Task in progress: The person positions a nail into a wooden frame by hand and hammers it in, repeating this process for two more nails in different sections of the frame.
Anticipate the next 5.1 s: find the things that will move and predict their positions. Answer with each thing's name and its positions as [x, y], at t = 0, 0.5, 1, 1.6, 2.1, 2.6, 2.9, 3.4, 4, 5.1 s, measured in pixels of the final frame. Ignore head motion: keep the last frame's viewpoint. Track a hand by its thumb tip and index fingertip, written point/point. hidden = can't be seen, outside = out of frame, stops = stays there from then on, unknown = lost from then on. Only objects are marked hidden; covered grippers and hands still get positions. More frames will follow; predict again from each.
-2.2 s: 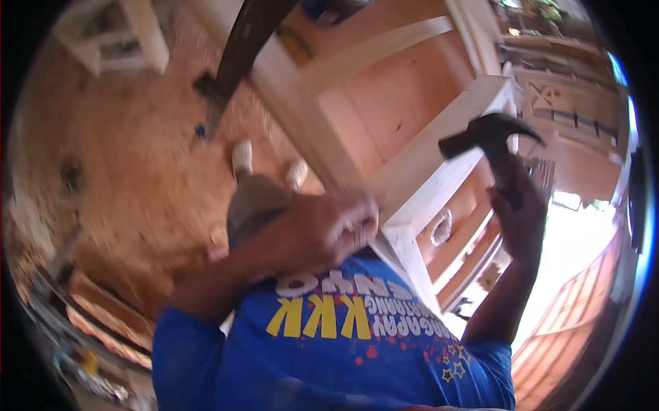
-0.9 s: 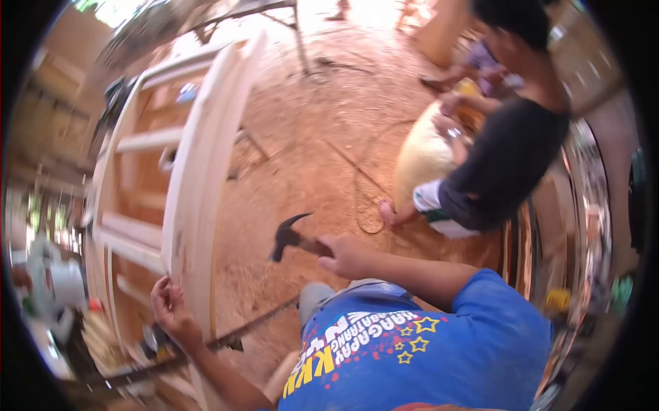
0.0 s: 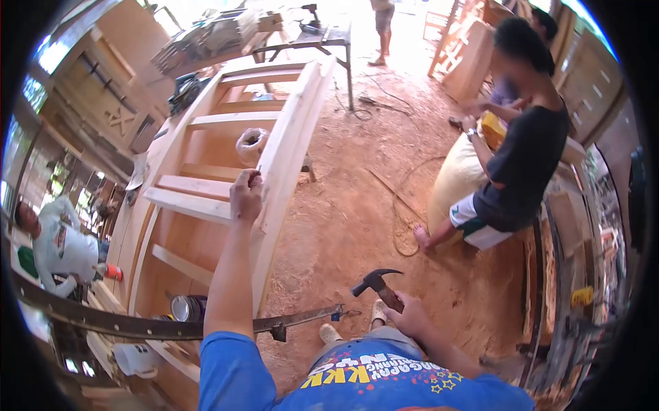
claw hammer with wooden handle: [389, 297] [393, 273] [331, 279] [301, 263] [277, 260] [297, 260] [277, 266] [307, 284] [287, 266] [294, 264]
small metal nail: hidden [269, 178] [261, 215] [260, 216] [259, 217] [260, 217] [256, 218] [262, 216] [256, 217] [254, 219]
left hand: [258, 177]/[257, 173] [262, 183]/[262, 178] [257, 208]/[256, 210] [256, 208]/[254, 210] [255, 208]/[255, 210] [255, 208]/[254, 211] [253, 209]/[251, 210] [261, 208]/[261, 207] [254, 207]/[255, 209] [253, 207]/[257, 209]
right hand: [384, 311]/[391, 295] [387, 280]/[390, 268] [320, 291]/[317, 291] [289, 270]/[289, 271] [267, 268]/[267, 273] [283, 266]/[283, 268] [266, 272]/[266, 271] [295, 287]/[297, 291] [273, 275]/[272, 272] [280, 272]/[282, 271]

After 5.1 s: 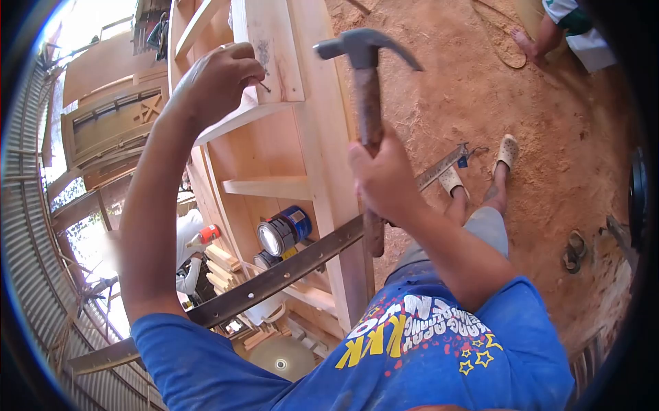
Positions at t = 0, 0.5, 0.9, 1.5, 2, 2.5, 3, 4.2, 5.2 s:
claw hammer with wooden handle: [370, 121] [453, 142] [536, 124] [475, 114] [424, 99] [401, 97] [382, 104] [435, 92] [367, 125]
small metal nail: [264, 86] [274, 59] [280, 44] [315, 30] [322, 41] [321, 42] [323, 42] [313, 50] [307, 59]
left hand: [250, 72]/[258, 70] [264, 55]/[260, 54] [274, 45]/[267, 44] [302, 22]/[304, 23] [307, 31]/[306, 33] [304, 31]/[306, 31] [305, 30]/[307, 33] [292, 37]/[297, 38] [289, 46]/[287, 50]
right hand: [351, 145]/[356, 139] [437, 151]/[444, 153] [526, 134]/[524, 133] [463, 126]/[468, 126] [409, 124]/[406, 119] [379, 120]/[380, 117] [368, 128]/[370, 123] [415, 103]/[418, 103] [360, 139]/[365, 133]

